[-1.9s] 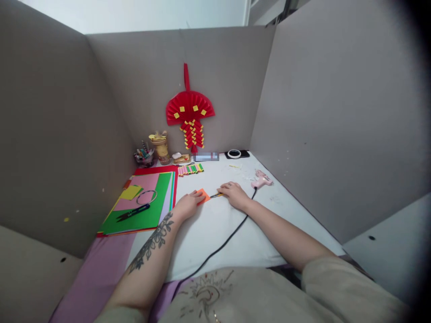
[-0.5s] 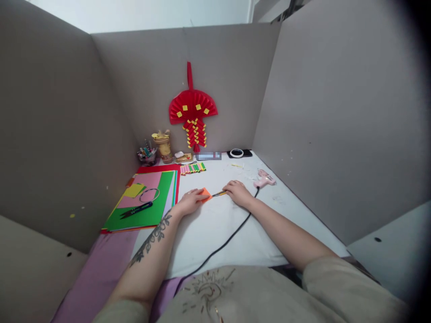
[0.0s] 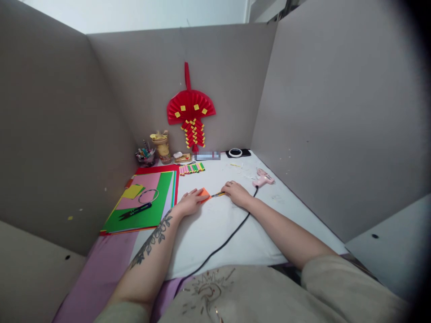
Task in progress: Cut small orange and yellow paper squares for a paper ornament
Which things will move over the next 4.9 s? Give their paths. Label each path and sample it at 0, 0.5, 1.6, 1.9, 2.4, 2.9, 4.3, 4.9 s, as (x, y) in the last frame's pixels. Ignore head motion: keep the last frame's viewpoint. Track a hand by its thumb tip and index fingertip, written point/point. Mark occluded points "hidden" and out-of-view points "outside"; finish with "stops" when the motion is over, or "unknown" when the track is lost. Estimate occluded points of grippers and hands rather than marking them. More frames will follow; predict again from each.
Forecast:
yellow utility knife: (224, 192) (224, 194) (224, 197) (224, 198) (222, 200) (220, 201) (215, 205) (206, 216)
right hand: (225, 192)/(222, 193) (225, 193)/(221, 195) (228, 197)/(222, 198) (226, 197)/(221, 198) (224, 198)/(219, 200) (222, 200)/(218, 201) (217, 204)/(213, 205) (210, 213)/(205, 215)

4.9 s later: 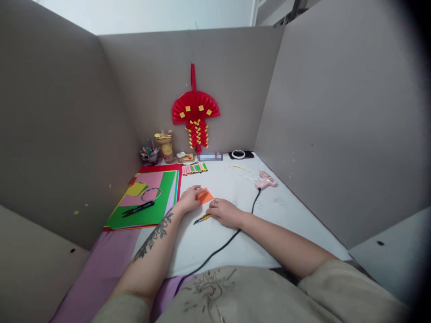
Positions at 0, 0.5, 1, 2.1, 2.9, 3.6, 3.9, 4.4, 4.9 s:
orange paper square: (205, 196) (202, 194) (205, 190) (216, 188) (219, 190) (204, 180) (216, 188) (219, 184) (218, 189)
left hand: (199, 201)/(206, 191) (196, 199)/(197, 187) (193, 189)/(195, 178) (210, 195)/(208, 198) (213, 198)/(215, 198) (202, 189)/(202, 191) (211, 196)/(210, 199) (207, 192)/(207, 192) (214, 197)/(213, 200)
right hand: (212, 214)/(207, 215) (212, 214)/(206, 214) (218, 198)/(213, 196) (223, 189)/(226, 197) (217, 197)/(219, 188) (226, 189)/(232, 183) (219, 195)/(221, 184) (221, 192)/(225, 183) (219, 196)/(221, 186)

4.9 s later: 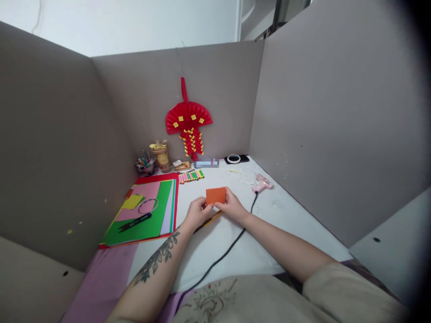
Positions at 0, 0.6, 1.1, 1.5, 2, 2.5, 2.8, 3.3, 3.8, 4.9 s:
orange paper square: (215, 196) (213, 195) (210, 198) (200, 193) (195, 188) (194, 189) (194, 190) (196, 203) stops
yellow utility knife: (211, 219) (211, 219) (211, 219) (210, 220) (215, 201) (220, 192) (218, 192) (219, 204) (215, 206) (211, 201)
left hand: (212, 205)/(211, 208) (209, 203)/(207, 206) (205, 200)/(207, 198) (193, 193)/(194, 192) (184, 189)/(184, 187) (184, 190)/(184, 188) (184, 190)/(184, 188) (193, 197)/(192, 199) (189, 202)/(190, 204) (192, 206)/(197, 201)
right hand: (216, 203)/(217, 193) (219, 201)/(222, 189) (221, 201)/(220, 192) (215, 220)/(212, 212) (222, 202)/(220, 202) (228, 194)/(225, 193) (227, 194)/(224, 194) (222, 205)/(218, 203) (216, 207)/(212, 205) (212, 200)/(208, 201)

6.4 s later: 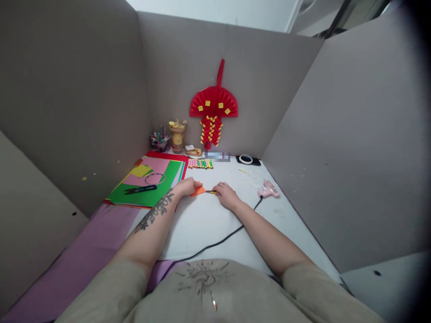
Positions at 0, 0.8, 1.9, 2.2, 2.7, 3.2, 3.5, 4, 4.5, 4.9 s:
orange paper square: (199, 190) (199, 190) (199, 190) (199, 191) (199, 190) (199, 191) (198, 191) (197, 188) (200, 177) (212, 183)
yellow utility knife: (215, 192) (215, 193) (214, 195) (214, 195) (212, 196) (206, 197) (201, 201) (209, 203) stops
left hand: (193, 190)/(201, 185) (193, 190)/(201, 185) (193, 190)/(201, 185) (193, 189)/(201, 185) (194, 190)/(201, 185) (194, 189)/(201, 185) (194, 189)/(200, 185) (193, 187)/(190, 176) (196, 181)/(196, 181) (210, 189)/(206, 186)
right hand: (217, 192)/(212, 192) (216, 193)/(212, 193) (215, 195)/(211, 194) (214, 195)/(210, 195) (213, 196)/(209, 196) (206, 198)/(204, 198) (203, 201)/(199, 201) (208, 201)/(207, 203) (213, 190)/(210, 187) (216, 184)/(217, 185)

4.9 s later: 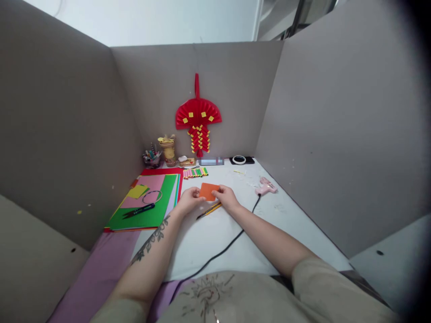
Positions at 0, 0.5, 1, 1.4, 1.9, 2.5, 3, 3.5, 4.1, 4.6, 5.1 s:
orange paper square: (209, 192) (210, 193) (212, 193) (210, 197) (202, 192) (199, 195) (207, 198) (208, 191) (207, 194) (202, 201) (201, 201)
orange paper square: hidden hidden (189, 182) (169, 186) (165, 186) stops
yellow utility knife: (211, 210) (211, 210) (211, 210) (211, 210) (211, 210) (237, 187) (241, 188) stops
left hand: (207, 199)/(203, 195) (202, 197)/(201, 194) (185, 187)/(181, 183) (168, 181)/(160, 175) (198, 194)/(197, 199) (195, 193)/(193, 196) (201, 198)/(199, 200) (201, 195)/(203, 190) (199, 190)/(202, 194) (195, 199)/(198, 199) (148, 190)/(146, 187)
right hand: (212, 192)/(214, 192) (214, 192)/(214, 190) (213, 192)/(214, 191) (212, 194)/(213, 193) (211, 195)/(209, 192) (234, 187)/(233, 185) (212, 195)/(212, 191) (218, 191)/(214, 191) (216, 194)/(213, 194) (215, 199)/(208, 200) (205, 214)/(198, 206)

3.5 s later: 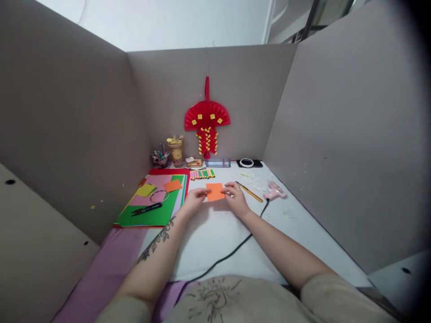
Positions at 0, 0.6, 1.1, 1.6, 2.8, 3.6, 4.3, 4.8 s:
orange paper square: (215, 192) (214, 195) (209, 203) (208, 203) (208, 203) (209, 203) (209, 200) (210, 197)
yellow paper square: (145, 190) (145, 190) (145, 190) hidden (148, 189) (201, 195) (199, 191) (200, 189)
left hand: (208, 196)/(211, 192) (206, 191)/(209, 195) (202, 200)/(205, 200) (156, 189)/(154, 186) (153, 193)/(147, 192) (196, 189)/(197, 192) (196, 188)/(199, 190) (198, 189)/(202, 190)
right hand: (226, 193)/(222, 193) (223, 196)/(220, 196) (222, 201)/(215, 202) (212, 216)/(205, 207) (213, 217)/(206, 207) (216, 214)/(214, 214) (218, 209)/(214, 207) (217, 210)/(214, 206)

